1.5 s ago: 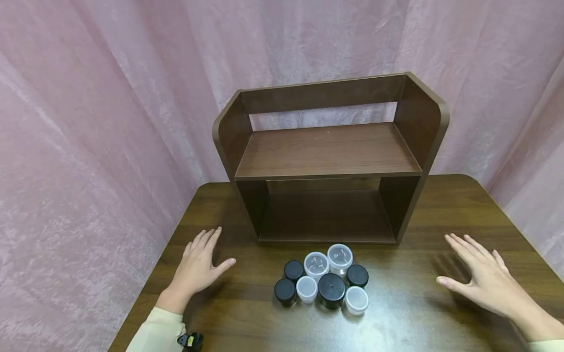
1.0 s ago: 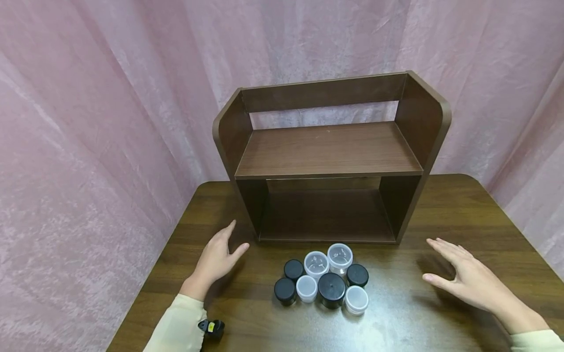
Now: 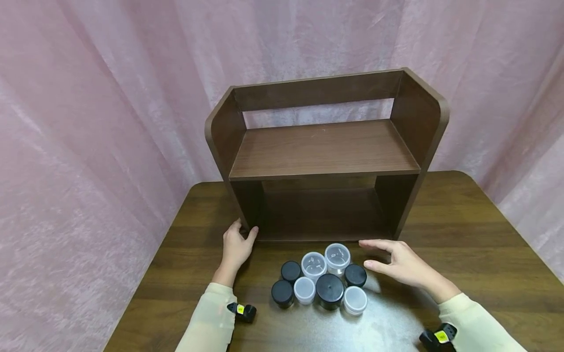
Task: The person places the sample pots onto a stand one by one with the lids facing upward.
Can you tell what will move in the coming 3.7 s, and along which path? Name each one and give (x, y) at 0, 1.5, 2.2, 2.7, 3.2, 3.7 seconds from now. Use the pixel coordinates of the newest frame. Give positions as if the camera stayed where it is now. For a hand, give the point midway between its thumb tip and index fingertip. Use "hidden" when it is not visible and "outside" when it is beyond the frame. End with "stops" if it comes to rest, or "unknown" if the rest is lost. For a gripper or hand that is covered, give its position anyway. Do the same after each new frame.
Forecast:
large clear plastic pot: (337, 258) (337, 258) (337, 257) (340, 252) (342, 249) (350, 242)
right hand: (359, 252) (335, 252) (332, 255) (336, 246) (340, 244) (347, 238)

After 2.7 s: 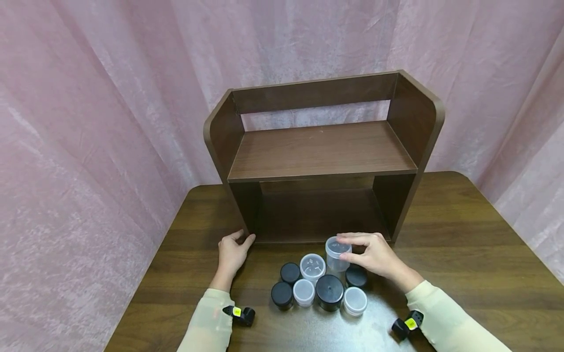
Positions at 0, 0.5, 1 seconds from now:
large clear plastic pot: (338, 253) (341, 249) (349, 243)
right hand: (335, 247) (339, 244) (346, 238)

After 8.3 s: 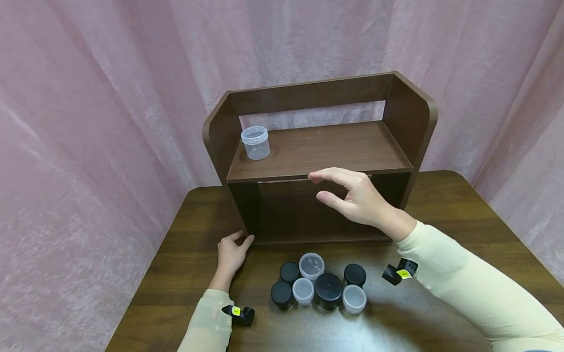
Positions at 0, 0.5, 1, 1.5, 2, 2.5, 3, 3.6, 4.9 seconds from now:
small clear plastic pot: (353, 299) (353, 299) (353, 299) (353, 299) (353, 299) (354, 297) (354, 295) (356, 293) (347, 270)
right hand: (311, 187) (342, 216) (355, 244) (354, 276) (353, 300) (349, 298) (349, 298) (350, 296) (342, 268)

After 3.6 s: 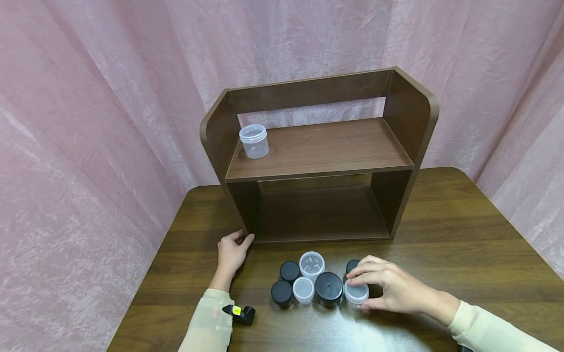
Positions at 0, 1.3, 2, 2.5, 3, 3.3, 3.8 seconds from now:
small clear plastic pot: (356, 292) (348, 270) (341, 260) (328, 248) (312, 232) (300, 218) (281, 196)
right hand: (350, 296) (342, 268) (336, 255) (324, 245) (310, 229) (297, 215) (279, 192)

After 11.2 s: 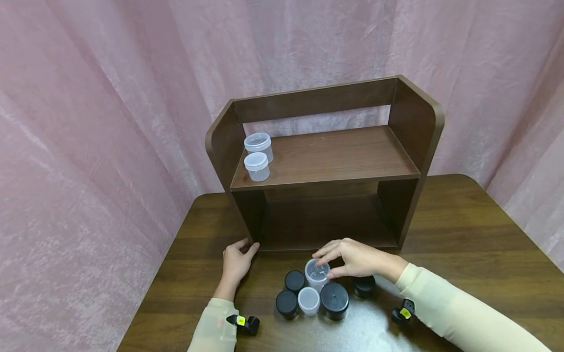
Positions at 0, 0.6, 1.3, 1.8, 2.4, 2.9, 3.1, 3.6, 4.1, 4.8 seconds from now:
large clear plastic pot: (317, 273) (319, 268) (319, 268) (321, 263) (321, 259) (321, 255) (321, 252) (320, 243) (315, 223) (313, 198)
right hand: (318, 271) (319, 267) (317, 269) (318, 263) (318, 256) (318, 250) (319, 248) (318, 238) (313, 216) (312, 189)

